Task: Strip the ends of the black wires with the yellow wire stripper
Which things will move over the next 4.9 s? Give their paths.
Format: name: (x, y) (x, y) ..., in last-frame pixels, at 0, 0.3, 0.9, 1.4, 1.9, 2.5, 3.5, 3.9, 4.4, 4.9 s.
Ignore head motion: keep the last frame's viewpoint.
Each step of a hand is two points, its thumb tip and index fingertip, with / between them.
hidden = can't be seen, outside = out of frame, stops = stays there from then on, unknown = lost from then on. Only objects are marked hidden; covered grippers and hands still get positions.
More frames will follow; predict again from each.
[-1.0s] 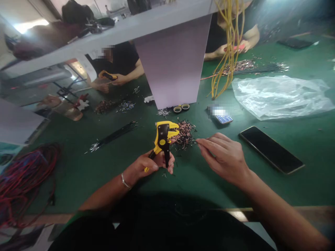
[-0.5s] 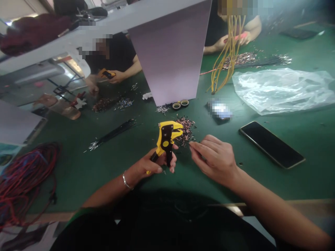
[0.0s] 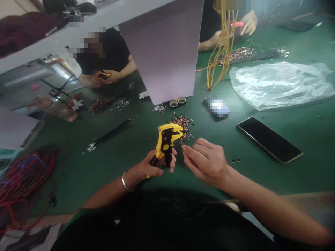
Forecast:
yellow and black wire stripper: (166, 145) (166, 145) (166, 145) (167, 145) (159, 138) (160, 142) stops
short black wire: (182, 146) (181, 146) (180, 147) (179, 148) (179, 142) (185, 133) (182, 136) stops
left hand: (164, 176)/(173, 155) (166, 174)/(173, 157) (171, 166)/(171, 159) (172, 162)/(168, 160) (163, 167)/(169, 152) (149, 171)/(170, 160) (151, 175)/(168, 165) (152, 174)/(168, 165) (154, 173)/(166, 166) (159, 169)/(164, 165)
right hand: (184, 153)/(182, 156) (183, 154)/(182, 160) (182, 153)/(184, 163) (181, 153)/(182, 161) (186, 145)/(179, 147) (190, 137)/(186, 138) (187, 140)/(183, 143) (186, 140)/(183, 143) (186, 140)/(182, 143) (186, 139)/(182, 140)

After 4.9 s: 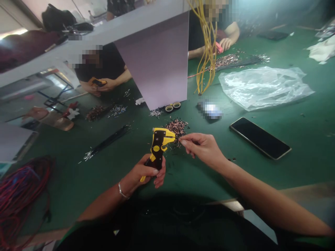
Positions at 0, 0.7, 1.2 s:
yellow and black wire stripper: (157, 148) (157, 146) (152, 142)
left hand: (157, 173)/(162, 168) (161, 173)/(161, 169) (152, 169)/(161, 157)

